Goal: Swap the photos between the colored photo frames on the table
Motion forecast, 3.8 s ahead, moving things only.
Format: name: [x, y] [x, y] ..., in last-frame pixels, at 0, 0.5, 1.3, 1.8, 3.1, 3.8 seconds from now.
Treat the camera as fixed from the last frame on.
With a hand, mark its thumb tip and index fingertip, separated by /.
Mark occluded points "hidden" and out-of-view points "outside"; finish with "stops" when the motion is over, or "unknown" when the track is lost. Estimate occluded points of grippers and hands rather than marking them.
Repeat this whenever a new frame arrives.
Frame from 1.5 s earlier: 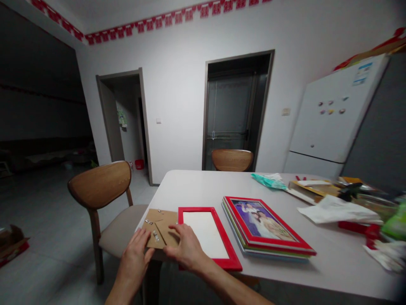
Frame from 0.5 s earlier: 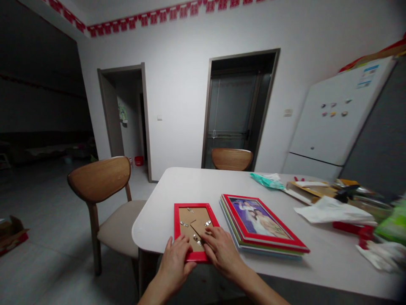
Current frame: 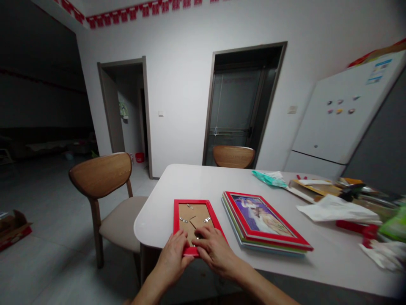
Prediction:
red frame for the red-dress wedding photo: [196, 225] [197, 227] [197, 230] [194, 227] [194, 219] [258, 205]
left hand: [190, 256]/[190, 238] [190, 258]/[189, 234] [193, 267]/[191, 246] [189, 256]/[191, 244] [189, 248]/[191, 226] [240, 221]/[235, 208]
right hand: [199, 247]/[194, 249] [207, 226]/[203, 220] [184, 225]/[182, 228] [178, 224]/[178, 231] [214, 215]/[208, 212] [275, 204]/[269, 197]

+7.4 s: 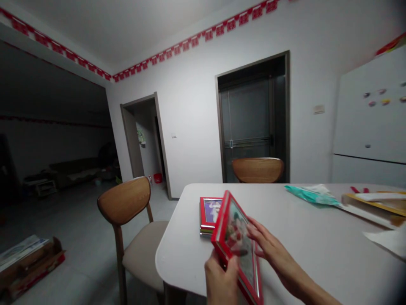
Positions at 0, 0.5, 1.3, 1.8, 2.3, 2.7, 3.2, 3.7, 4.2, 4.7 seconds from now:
red frame for the red-dress wedding photo: [239, 244] [253, 287] [238, 283] [242, 288] [239, 285] [241, 285] [242, 284] [242, 285] [242, 272] [241, 274]
brown backing board with stand: hidden [256, 287] [236, 283] [240, 286] [236, 284] [238, 284] [240, 284] [243, 285] [242, 271] [204, 259]
wedding photo with white back: [240, 242] hidden hidden hidden hidden hidden hidden hidden hidden [249, 279]
left hand: [237, 257]/[236, 246] outside outside/[216, 268] [222, 294]/[216, 264] [220, 292]/[216, 264] [219, 290]/[215, 263] [218, 286]/[214, 262] [217, 284]/[213, 262] [221, 273]/[217, 251] [187, 254]/[187, 244]
right hand: [250, 228]/[244, 218] [275, 268]/[256, 260] [262, 277]/[253, 273] [245, 269]/[239, 260] [220, 260]/[222, 264] [228, 246]/[226, 248] outside/[239, 303] [252, 302]/[245, 283] [254, 281]/[243, 265] [232, 261]/[228, 248]

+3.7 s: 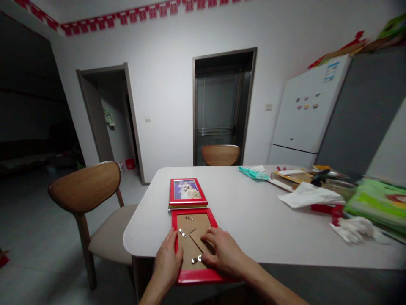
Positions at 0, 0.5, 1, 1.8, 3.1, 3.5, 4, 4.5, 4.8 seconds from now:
red frame for the red-dress wedding photo: [198, 242] [199, 233] [197, 234] [197, 234] [199, 228] [214, 237] [212, 239] [211, 238] [209, 245]
brown backing board with stand: [197, 241] [198, 232] [168, 229] [155, 235] stops
wedding photo with white back: hidden hidden [203, 238] [194, 231] [186, 219] [173, 238] [182, 239] [183, 237] [177, 219]
left hand: [179, 247]/[178, 231] [184, 238]/[181, 222] [154, 229]/[155, 221] [162, 241]/[162, 226] [207, 236]/[205, 211] [164, 241]/[162, 227] [166, 250]/[168, 238] [182, 264]/[191, 246] [168, 239]/[174, 226]
right hand: [204, 253]/[201, 241] [207, 239]/[201, 228] [192, 227]/[190, 217] [198, 240]/[200, 232] [209, 214]/[213, 198] [229, 226]/[226, 214] [230, 228]/[228, 222] [230, 231]/[227, 223] [216, 228]/[211, 221]

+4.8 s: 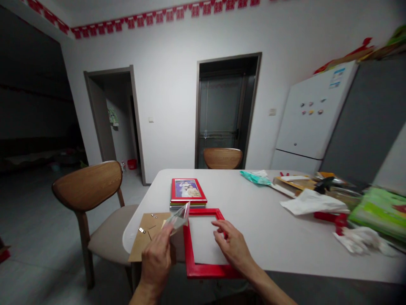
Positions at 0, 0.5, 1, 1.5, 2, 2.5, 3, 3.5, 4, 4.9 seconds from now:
red frame for the red-dress wedding photo: [209, 240] [209, 240] [209, 241] [206, 240] [203, 237] [204, 236] [204, 236] [199, 236] [194, 235] [194, 237]
brown backing board with stand: [153, 235] [153, 235] [153, 235] [153, 235] [153, 235] [152, 235] [179, 232] [198, 235] [192, 233] [193, 235]
wedding photo with white back: [177, 220] [196, 220] [213, 236] [205, 234] [201, 235] [198, 227] [198, 227] hidden hidden hidden
left hand: [167, 240]/[173, 227] [186, 229]/[184, 221] [199, 262]/[195, 240] [199, 279]/[201, 256] [193, 281]/[198, 264] [143, 261]/[146, 244] [180, 262]/[180, 242] [196, 260]/[198, 255] [193, 272]/[190, 261] [192, 274]/[190, 253]
right hand: [216, 231]/[211, 224] [210, 219]/[206, 214] [223, 228]/[214, 218] [214, 225]/[209, 223] [210, 227]/[213, 221] [156, 257]/[161, 240] [199, 247]/[190, 233] [213, 249]/[206, 240] [199, 262]/[192, 259] [208, 231]/[205, 234]

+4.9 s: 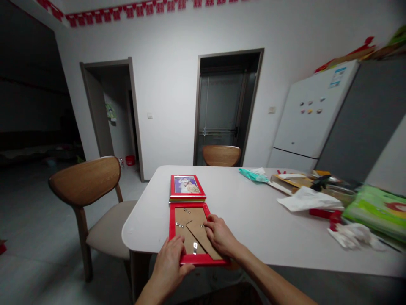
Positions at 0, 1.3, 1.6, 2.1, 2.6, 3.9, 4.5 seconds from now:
red frame for the red-dress wedding photo: [193, 231] [194, 234] [195, 235] [196, 236] [201, 239] [244, 220] [242, 221]
brown backing board with stand: [193, 230] [194, 233] [195, 234] [195, 234] [200, 237] hidden hidden
left hand: [192, 267]/[189, 247] [191, 273]/[187, 241] [192, 275]/[189, 248] [194, 279]/[188, 244] [196, 285]/[191, 248] [226, 237]/[222, 222] [205, 231]/[200, 217]
right hand: [208, 226]/[204, 229] [181, 228]/[179, 232] [185, 224]/[182, 225] [190, 210]/[193, 212] [195, 211]/[195, 212] [254, 212]/[249, 208] [239, 207]/[238, 204]

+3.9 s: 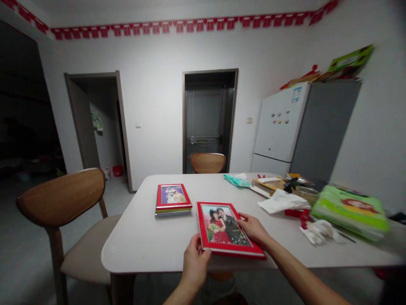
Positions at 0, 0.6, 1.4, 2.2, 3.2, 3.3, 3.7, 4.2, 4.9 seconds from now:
red frame with purple photo: [173, 196] [173, 196] [176, 197] [177, 244] [176, 248] [177, 248] [175, 247] [175, 247] [179, 246]
left hand: [209, 246]/[205, 231] [189, 243]/[185, 227] [164, 217]/[163, 210] [159, 244]/[154, 228] [155, 257]/[151, 237] [156, 256]/[151, 237] [156, 257]/[152, 237] [156, 258]/[153, 238] [158, 256]/[156, 236]
right hand: [235, 218]/[232, 214] [223, 214]/[221, 211] [187, 198]/[186, 199] [174, 274]/[160, 258] [190, 238]/[187, 242] [189, 234]/[188, 239] [177, 234]/[177, 237] [164, 231]/[165, 233] [178, 244]/[172, 237]

